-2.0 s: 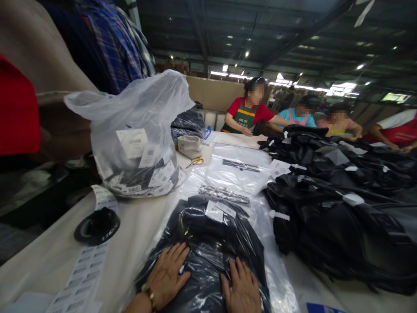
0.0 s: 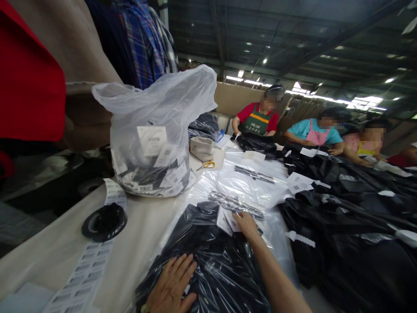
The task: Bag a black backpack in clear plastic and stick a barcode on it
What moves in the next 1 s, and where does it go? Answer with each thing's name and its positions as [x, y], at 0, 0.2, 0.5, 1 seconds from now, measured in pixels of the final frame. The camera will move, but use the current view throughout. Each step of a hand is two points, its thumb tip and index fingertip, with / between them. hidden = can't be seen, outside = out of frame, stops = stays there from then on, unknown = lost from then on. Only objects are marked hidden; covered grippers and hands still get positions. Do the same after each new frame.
right hand: [230, 215]/[234, 215] [231, 215]/[235, 218] [233, 219]/[234, 220] [211, 227]/[217, 216]

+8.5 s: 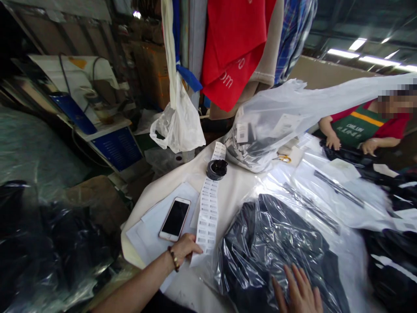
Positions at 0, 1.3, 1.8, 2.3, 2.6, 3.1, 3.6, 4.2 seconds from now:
strip of barcode labels: [208, 209] [211, 217] [206, 209] [212, 209] stops
white barcode sticker: hidden [227, 246] [237, 267] [249, 277] [264, 278] [306, 275] [299, 274] [291, 274]
left hand: [202, 253]/[205, 248] [213, 254]/[218, 244] [214, 248]/[213, 247] [254, 273]/[246, 277] [270, 274]/[262, 278] [314, 268]/[304, 274] [306, 267]/[297, 272] [297, 267]/[289, 273]
right hand: [266, 280]/[273, 261] [231, 246]/[223, 240] [243, 272]/[249, 260] [255, 289]/[255, 280] [276, 306]/[276, 295] [310, 290]/[297, 286] [302, 287]/[290, 287] [294, 286]/[284, 289]

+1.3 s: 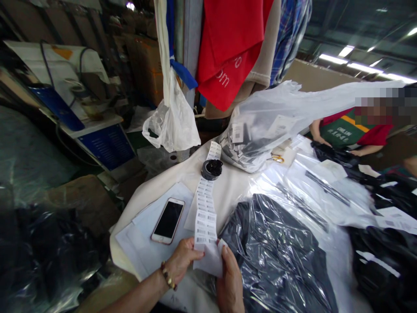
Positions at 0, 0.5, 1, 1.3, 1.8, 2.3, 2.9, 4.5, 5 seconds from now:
black backpack in clear plastic bag: [274, 256] [274, 256] [274, 256] [274, 256] [274, 256] [274, 256] [274, 256] [249, 255] [246, 251]
strip of barcode labels: [206, 217] [201, 210] [206, 210] stops
white barcode sticker: [222, 248] [231, 269] [243, 279] [257, 279] [298, 274] [291, 273] [284, 273] [286, 277] [285, 277]
left hand: [207, 257]/[212, 246] [208, 251]/[207, 250] [248, 275]/[240, 279] [264, 275]/[256, 279] [306, 267]/[296, 273] [298, 266]/[290, 272] [289, 267]/[282, 272] [299, 274]/[276, 271] [301, 276]/[273, 269]
right hand: [225, 248]/[217, 241] [237, 274]/[243, 261] [248, 290]/[248, 282] [269, 306]/[269, 296] [302, 289]/[290, 285] [294, 286]/[282, 286] [286, 285]/[277, 288] outside outside

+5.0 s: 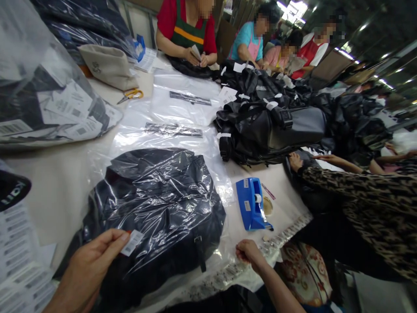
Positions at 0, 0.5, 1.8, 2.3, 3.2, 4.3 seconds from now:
black backpack in clear plastic bag: [153, 217] [164, 218] [179, 206] [179, 209] hidden [176, 208]
white barcode sticker: [132, 243] hidden [159, 172] [166, 180] stops
right hand: [234, 242]/[235, 249] [239, 241]/[244, 247] [145, 226]/[135, 207] [144, 227]/[136, 209] unknown

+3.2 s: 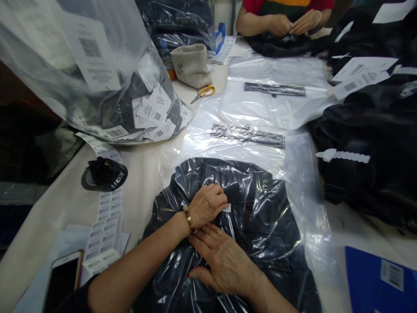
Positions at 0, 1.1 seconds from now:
left hand: [228, 205]/[222, 205] [214, 216]/[222, 210]

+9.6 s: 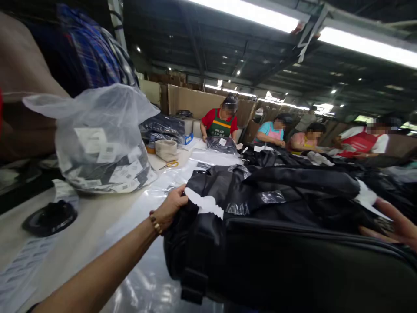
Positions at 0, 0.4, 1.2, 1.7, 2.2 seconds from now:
black backpack: [280, 239] [143, 306] [131, 312] outside [142, 309]
left hand: [201, 201]/[200, 187] [97, 249]/[108, 236] outside/[72, 302] [71, 309]/[90, 285] outside
right hand: [358, 226]/[370, 205] [223, 309]/[244, 280] outside [181, 312]/outside [183, 310]/outside

